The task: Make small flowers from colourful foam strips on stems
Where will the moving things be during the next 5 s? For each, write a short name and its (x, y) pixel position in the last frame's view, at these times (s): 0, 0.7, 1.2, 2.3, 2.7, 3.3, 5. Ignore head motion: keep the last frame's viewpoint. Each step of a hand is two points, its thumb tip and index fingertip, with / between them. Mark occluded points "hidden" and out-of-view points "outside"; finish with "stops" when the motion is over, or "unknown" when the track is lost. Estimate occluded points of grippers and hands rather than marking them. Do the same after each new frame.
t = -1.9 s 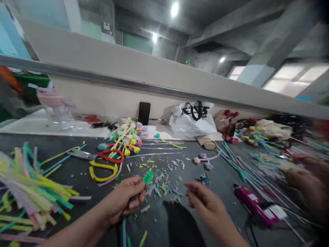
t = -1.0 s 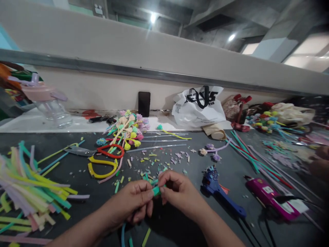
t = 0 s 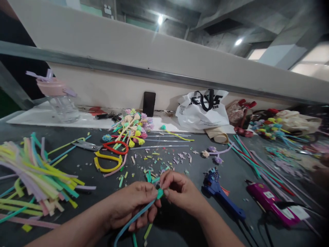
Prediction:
green flower on blue stem: (159, 194) (160, 183) (166, 188) (161, 192) (161, 193) (157, 192) hidden
scissors with red and yellow handles: (103, 151) (103, 151) (103, 151) (103, 151) (103, 151) (103, 151) (93, 150)
left hand: (160, 190)/(162, 204) (162, 191)/(155, 196) (162, 191)/(161, 189) (160, 191)/(156, 206) (161, 191)/(156, 204) (159, 191)/(153, 202) (164, 191)/(166, 192)
right hand: (163, 193)/(166, 191) (168, 187)/(165, 174) (168, 194)/(167, 186) (161, 194)/(162, 191) (160, 195)/(162, 191) (159, 191)/(163, 190) (106, 161)/(98, 143)

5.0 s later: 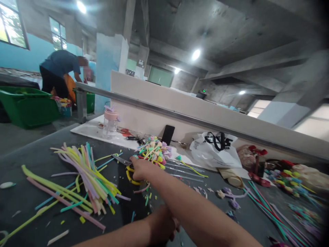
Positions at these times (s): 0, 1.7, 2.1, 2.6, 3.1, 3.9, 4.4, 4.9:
green flower on blue stem: hidden (189, 208) (183, 209) (183, 202) (177, 181) (179, 186) (179, 188) (177, 189)
scissors with red and yellow handles: (129, 167) (214, 201) (208, 203) (211, 201) (205, 203) (191, 208) (192, 210) (191, 212)
left hand: (185, 222)/(186, 224) (181, 201)/(181, 195) (180, 214)/(181, 215) (181, 204)/(178, 211) (181, 184)/(173, 182) (184, 192)/(176, 191) (183, 193)/(176, 192) (180, 192)/(175, 190)
right hand: (136, 178)/(130, 161) (198, 207)/(197, 190) (190, 206)/(192, 192) (195, 204)/(195, 191) (194, 210)/(192, 193) (182, 223)/(183, 196) (182, 225)/(180, 201) (183, 219)/(181, 210)

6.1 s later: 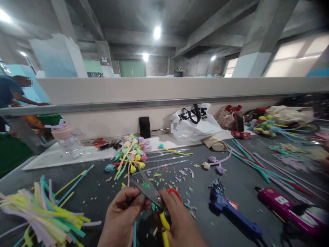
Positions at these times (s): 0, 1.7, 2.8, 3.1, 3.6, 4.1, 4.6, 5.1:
scissors with red and yellow handles: (161, 207) (175, 199) (161, 204) (161, 205) (162, 206) (168, 202) (166, 202) (165, 203)
left hand: (147, 198)/(139, 195) (154, 195)/(150, 202) (147, 191)/(146, 201) (147, 192)/(145, 200) (148, 193)/(145, 196) (143, 190)/(143, 196) (147, 192)/(146, 197) (148, 197)/(144, 205)
right hand: (161, 220)/(155, 194) (165, 201)/(163, 184) (161, 215)/(156, 191) (158, 216)/(156, 193) (160, 217)/(155, 202) (164, 208)/(161, 187) (163, 212)/(159, 190) (162, 213)/(160, 194)

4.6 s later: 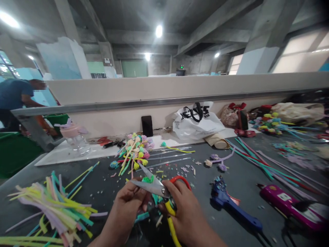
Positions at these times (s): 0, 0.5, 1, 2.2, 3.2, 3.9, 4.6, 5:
green flower on blue stem: (148, 181) (148, 183) (140, 181) (144, 186) (146, 185) (152, 185) (163, 198) (162, 201)
scissors with red and yellow handles: (168, 196) (167, 197) (169, 198) (168, 202) (168, 195) (182, 185) (183, 182) (183, 182)
left hand: (150, 185)/(149, 190) (151, 189)/(147, 197) (143, 184)/(142, 190) (146, 191)/(145, 197) (149, 189)/(147, 191) (152, 192)/(152, 186) (159, 207)/(162, 203) (157, 204)/(159, 214)
right hand: (165, 204)/(162, 184) (165, 205)/(162, 188) (165, 205)/(161, 186) (163, 209)/(160, 195) (163, 206)/(161, 187) (187, 193)/(184, 172) (165, 203)/(163, 197) (162, 206)/(161, 200)

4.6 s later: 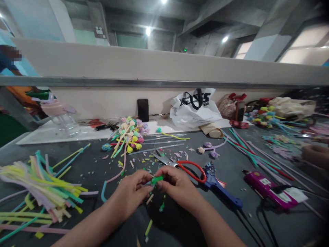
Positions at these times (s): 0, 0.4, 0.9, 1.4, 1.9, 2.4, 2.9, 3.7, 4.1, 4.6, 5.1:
green flower on blue stem: (156, 180) (155, 183) (155, 184) (156, 189) (154, 193) (159, 189) (159, 188) (153, 179) (153, 180) (152, 178) (148, 174)
left hand: (151, 188)/(155, 184) (150, 186)/(150, 195) (151, 190)/(155, 190) (154, 190)/(157, 196) (154, 197)/(152, 205) (155, 207)/(153, 217) (159, 195)/(157, 206) (156, 183)/(155, 196) (156, 183)/(155, 200) (155, 182)/(152, 197) (152, 177)/(149, 188)
right hand: (157, 185)/(156, 180) (155, 187)/(154, 182) (154, 183)/(157, 181) (157, 188)/(158, 185) (158, 197)/(157, 196) (159, 192)/(158, 192) (158, 191)/(157, 185) (160, 181)/(159, 177) (158, 184)/(156, 175) (159, 183)/(155, 174) (159, 183)/(150, 171)

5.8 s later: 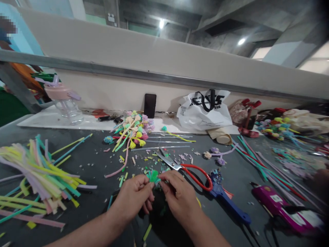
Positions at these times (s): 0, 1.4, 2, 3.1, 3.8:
left hand: (155, 182)/(152, 192) (159, 188)/(156, 201) stops
right hand: (164, 183)/(157, 179) (159, 185)/(162, 183) stops

